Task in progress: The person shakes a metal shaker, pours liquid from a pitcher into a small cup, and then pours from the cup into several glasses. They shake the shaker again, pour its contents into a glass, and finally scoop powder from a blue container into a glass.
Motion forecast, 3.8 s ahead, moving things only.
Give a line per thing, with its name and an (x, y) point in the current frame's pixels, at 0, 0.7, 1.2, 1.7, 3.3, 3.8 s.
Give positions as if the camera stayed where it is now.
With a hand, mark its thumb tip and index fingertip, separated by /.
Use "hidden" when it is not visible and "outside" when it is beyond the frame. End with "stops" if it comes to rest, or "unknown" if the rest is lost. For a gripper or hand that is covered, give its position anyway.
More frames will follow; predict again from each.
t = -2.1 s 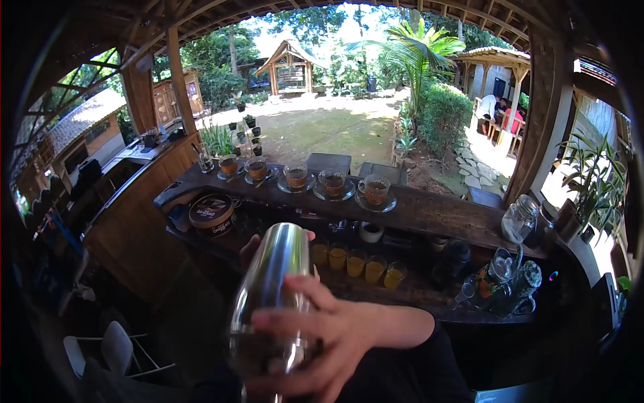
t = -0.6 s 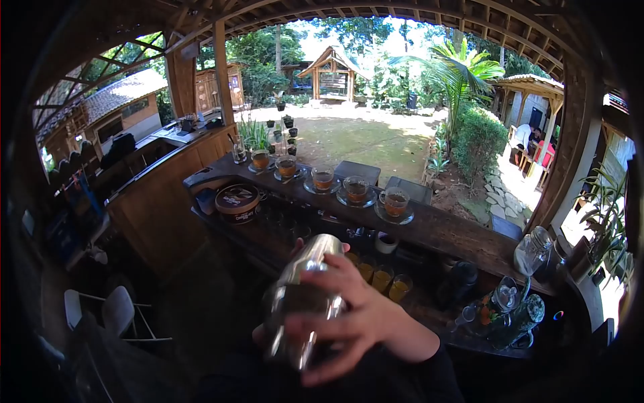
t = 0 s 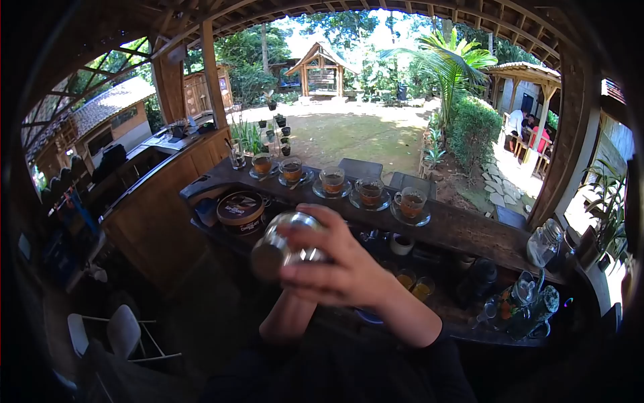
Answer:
stainless steel cocktail shaker: (287, 245) (283, 260) (317, 243) (330, 263) (281, 291) (267, 289)
left hand: (270, 240)/(318, 229) (260, 225)/(290, 215) (318, 220)/(338, 213) (300, 251)/(333, 238) (276, 227)/(304, 222) (258, 223)/(283, 211)
right hand: (293, 294)/(277, 284) (286, 303)/(268, 293) (321, 291)/(319, 285) (332, 305)/(333, 298) (281, 340)/(271, 374) (274, 344)/(256, 382)

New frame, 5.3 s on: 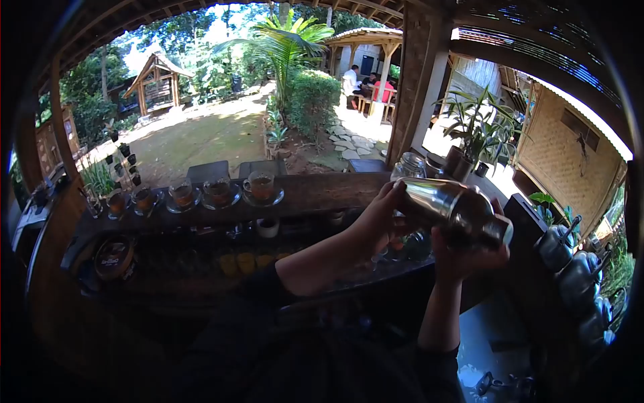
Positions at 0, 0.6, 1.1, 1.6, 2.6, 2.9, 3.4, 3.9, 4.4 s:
stainless steel cocktail shaker: (451, 211) (482, 279) (476, 278) (497, 258) (486, 228) (492, 244) (486, 227) (453, 216) (427, 203)
left hand: (401, 183)/(410, 184) (448, 204)/(456, 189) (449, 207)/(463, 198) (466, 207)/(475, 199) (449, 201)/(457, 206) (461, 195)/(471, 193) (450, 194)/(455, 194) (420, 184)/(435, 189) (384, 174)/(395, 179)
right hand: (428, 230)/(510, 234) (457, 278)/(533, 265) (455, 269)/(516, 285) (457, 284)/(521, 318) (471, 246)/(519, 258) (469, 255)/(521, 263) (468, 257)/(518, 260) (427, 236)/(494, 259) (393, 221)/(466, 237)

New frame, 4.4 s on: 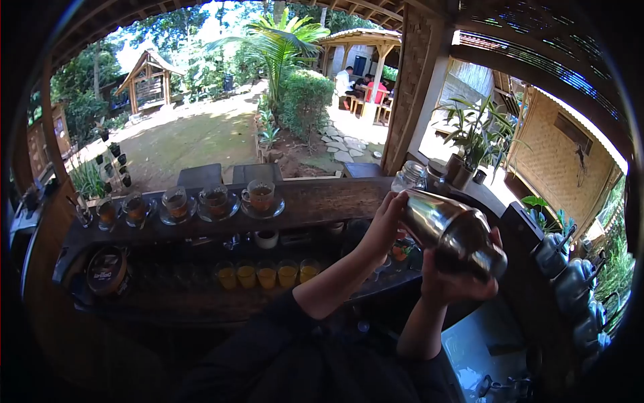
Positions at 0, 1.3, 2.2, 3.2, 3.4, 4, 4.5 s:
stainless steel cocktail shaker: (451, 232) (481, 249) (363, 263) (159, 360) (135, 332) (165, 364) (145, 328)
left hand: (404, 196)/(412, 199) (434, 220)/(441, 225) (310, 225)/(341, 224) (120, 307)/(146, 284) (127, 301)/(127, 289) (119, 295)/(146, 276) (139, 308)/(145, 299)
right hand: (422, 253)/(496, 275) (472, 271)/(519, 266) (371, 311)/(404, 291) (184, 399)/outside (167, 367)/(145, 377) outside (174, 368)/(162, 384)

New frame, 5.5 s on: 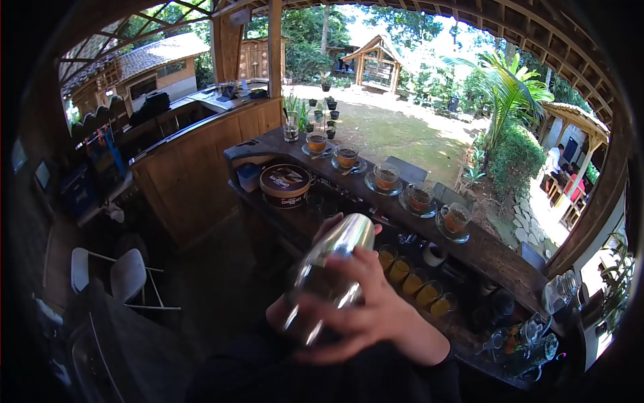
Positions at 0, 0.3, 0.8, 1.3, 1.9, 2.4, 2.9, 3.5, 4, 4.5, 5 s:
stainless steel cocktail shaker: (330, 274) (336, 247) (328, 273) (346, 325) (357, 294) (393, 243) (415, 259) (423, 389) (427, 397) (415, 334) (363, 263)
left hand: (336, 209)/(376, 227) (330, 215)/(367, 224) (316, 224)/(353, 227) (325, 238)/(376, 244) (349, 231)/(382, 237) (369, 238)/(396, 241) (378, 254)/(407, 246) (400, 323)/(447, 308) (414, 311)/(451, 304) (390, 282)/(422, 282) (348, 244)/(369, 236)
right hand: (317, 321)/(306, 346) (323, 305)/(325, 308) (324, 323)/(329, 338) (338, 370)/outside (358, 343)/(363, 365) (379, 295)/(409, 277) (397, 306)/(422, 300) outside outside (411, 373)/(447, 385) (359, 317)/(388, 318)

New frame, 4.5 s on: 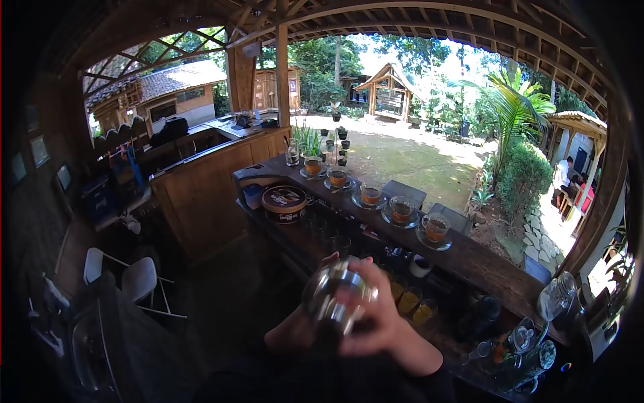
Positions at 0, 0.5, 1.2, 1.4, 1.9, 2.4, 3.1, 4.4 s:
stainless steel cocktail shaker: (337, 295) (303, 238) (294, 255) (366, 221) (500, 304) outside hidden outside
left hand: (331, 259)/(353, 257) (302, 229)/(322, 226) (319, 210)/(342, 214) (346, 212)/(375, 221) (473, 260)/(486, 269) (527, 367)/(542, 371) unknown
right hand: (329, 328)/(338, 327) (292, 274)/(296, 261) (283, 288)/(260, 292) (349, 246)/(367, 215) (457, 316)/(515, 349) unknown

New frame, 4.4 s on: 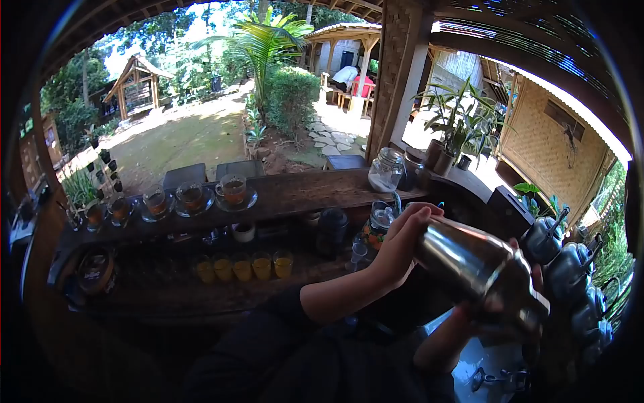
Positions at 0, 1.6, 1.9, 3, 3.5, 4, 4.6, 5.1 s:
stainless steel cocktail shaker: (480, 274) (447, 291) (454, 328) (423, 220) (404, 229) (406, 270) (452, 276) (477, 257)
left hand: (425, 211)/(441, 214) (398, 223)/(413, 220) (436, 261)/(451, 247) (376, 188)/(392, 194) (346, 189)/(367, 188) (357, 193)/(387, 199) (400, 212)/(423, 210) (418, 221)/(433, 217)
right hand: (471, 305)/(539, 271) (477, 329)/(509, 278) (496, 306)/(453, 316) (399, 258)/(493, 251) (378, 263)/(480, 258) (349, 299)/(451, 299) (416, 308)/(508, 291) (461, 311)/(527, 277)

